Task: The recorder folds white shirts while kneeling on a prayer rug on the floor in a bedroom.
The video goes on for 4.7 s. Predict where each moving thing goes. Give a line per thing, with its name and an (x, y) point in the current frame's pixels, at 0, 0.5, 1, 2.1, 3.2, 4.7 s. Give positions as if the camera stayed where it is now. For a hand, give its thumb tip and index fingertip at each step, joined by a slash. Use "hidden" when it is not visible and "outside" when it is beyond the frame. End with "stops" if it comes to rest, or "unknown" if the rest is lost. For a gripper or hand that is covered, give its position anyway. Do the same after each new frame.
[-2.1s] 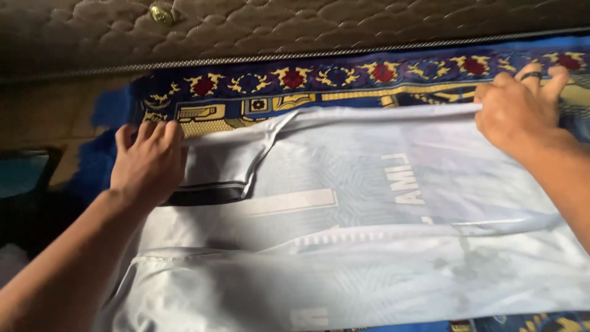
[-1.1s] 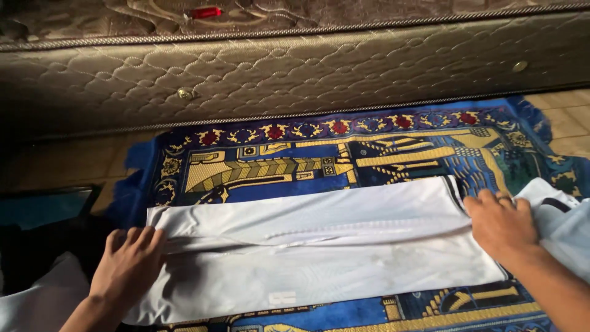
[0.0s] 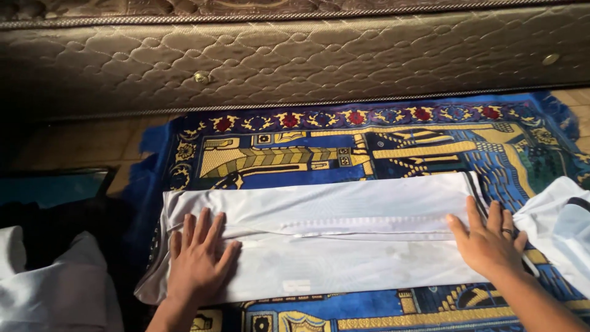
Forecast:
left hand: (234, 243)/(218, 211) (243, 239)/(221, 202) (282, 214)/(266, 184) (193, 195)/(181, 184) (173, 187)/(164, 179) (209, 229)/(188, 204)
right hand: (450, 219)/(472, 197) (447, 213)/(469, 190) (360, 206)/(363, 179) (427, 187)/(440, 164) (428, 187)/(441, 164) (409, 190)/(414, 169)

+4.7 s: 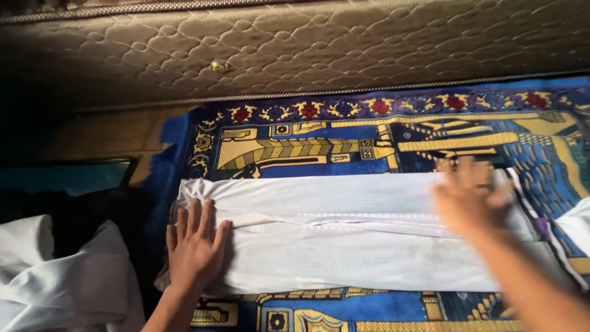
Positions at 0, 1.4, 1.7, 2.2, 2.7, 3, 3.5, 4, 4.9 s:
white jersey shirt with dark trim: (355, 231) (342, 230) (341, 235) (347, 233) (341, 235) (343, 231) stops
left hand: (226, 224)/(206, 198) (223, 226)/(202, 199) (223, 227)/(201, 200) (221, 227)/(201, 199) (264, 234)/(234, 216) (282, 250)/(251, 224) (218, 243)/(184, 228) (214, 244)/(185, 224) (213, 244)/(185, 223)
right hand: (438, 188)/(445, 165) (484, 227)/(492, 195) (509, 223)/(527, 201) (399, 235)/(404, 203) (352, 248)/(361, 211) (334, 254)/(344, 215) (449, 232)/(470, 198) (475, 232)/(490, 200) (496, 210)/(525, 193)

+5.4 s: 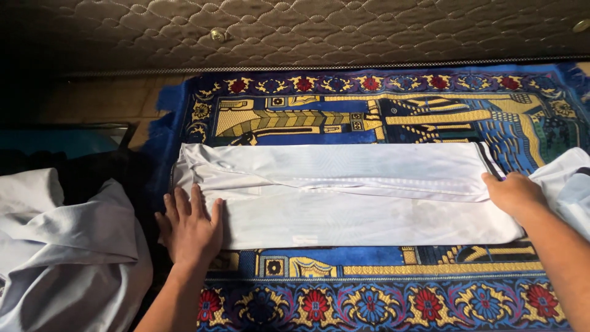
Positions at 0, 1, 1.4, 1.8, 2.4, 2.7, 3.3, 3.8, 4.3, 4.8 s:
white jersey shirt with dark trim: (341, 194) (279, 199) (279, 199) (274, 200) (268, 199) (265, 199) stops
left hand: (220, 203)/(192, 184) (306, 149)/(327, 157) (289, 171)/(304, 179) (300, 172)/(278, 178) (223, 157)/(221, 171) (193, 168)/(199, 173) (185, 200)/(188, 180) (205, 228)/(209, 214) (225, 208)/(223, 200) (202, 170)/(201, 149)
right hand: (483, 175)/(508, 185) (310, 165)/(312, 159) (298, 186)/(293, 182) (314, 186)/(305, 175) (314, 210)/(324, 180) (310, 213)/(322, 180) stops

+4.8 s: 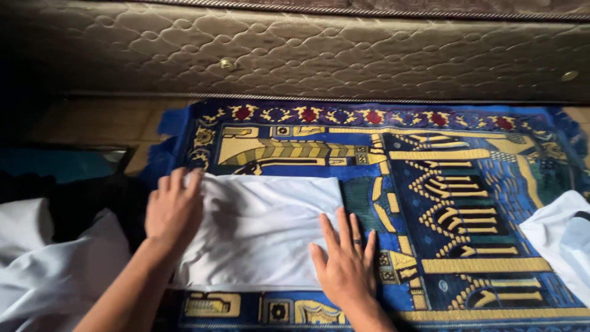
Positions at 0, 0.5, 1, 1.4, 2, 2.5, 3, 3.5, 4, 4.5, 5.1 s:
white jersey shirt with dark trim: (263, 231) (261, 234) (256, 232) (254, 234) (254, 233) (252, 235) (253, 233) (254, 234) (249, 235) (255, 234) (255, 234)
left hand: (200, 198)/(201, 175) (198, 183)/(186, 182) (184, 179)/(168, 180) (185, 185)/(160, 177) (186, 203)/(151, 197) (181, 226)/(164, 202) (279, 224)/(270, 197) (211, 210)/(189, 183) (310, 238)/(297, 204) (325, 265)/(315, 233) (334, 278)/(323, 244)
right hand: (313, 247)/(325, 214) (310, 248)/(323, 215) (308, 248)/(323, 214) (310, 248)/(324, 215) (310, 249)/(324, 216) (311, 250)/(326, 216) (310, 250)/(325, 217) (309, 251)/(323, 218) (313, 250)/(324, 218) (325, 247)/(331, 213) (324, 246)/(335, 212)

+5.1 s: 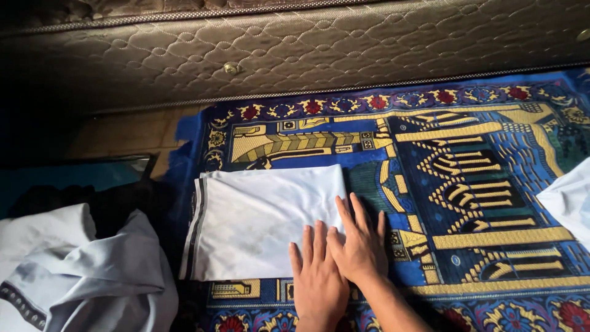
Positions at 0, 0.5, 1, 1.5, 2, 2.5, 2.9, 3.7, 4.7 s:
white jersey shirt with dark trim: (267, 223) (267, 223) (274, 225) (273, 220) (352, 218) (430, 236) (410, 228) (379, 219) (375, 223)
left hand: (342, 259)/(330, 228) (342, 258)/(330, 228) (368, 274)/(343, 238) (357, 265)/(351, 254) (426, 285)/(416, 278) (519, 302)/(504, 299) (422, 255)/(414, 258) (316, 234)/(316, 242) (413, 272)/(378, 235)
right hand: (331, 229)/(339, 197) (331, 229)/(339, 197) (328, 182)/(348, 164) (333, 158)/(333, 158) (425, 168)/(425, 168) (510, 174)/(512, 170) (451, 137)/(449, 137) (354, 146)/(354, 149) (376, 210)/(381, 182)

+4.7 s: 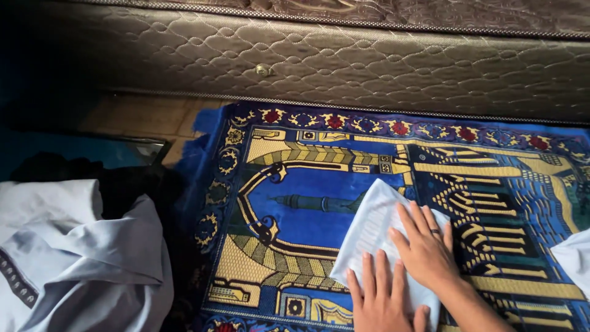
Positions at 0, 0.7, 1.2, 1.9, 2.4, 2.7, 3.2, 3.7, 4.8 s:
white jersey shirt with dark trim: (392, 247) (395, 246) (395, 255) (404, 270) (429, 261) (480, 253) outside outside outside
left hand: (426, 305)/(395, 261) (451, 327)/(422, 279) outside/(423, 292) (381, 287)/(354, 281) (396, 279)/(375, 269) (428, 255)/(406, 235) (586, 222)/(570, 184) outside outside
right hand: (393, 235)/(401, 206) (404, 223)/(411, 198) (405, 231)/(405, 219) (400, 237)/(395, 223) (447, 228)/(428, 212) (514, 236)/(504, 220) outside outside outside

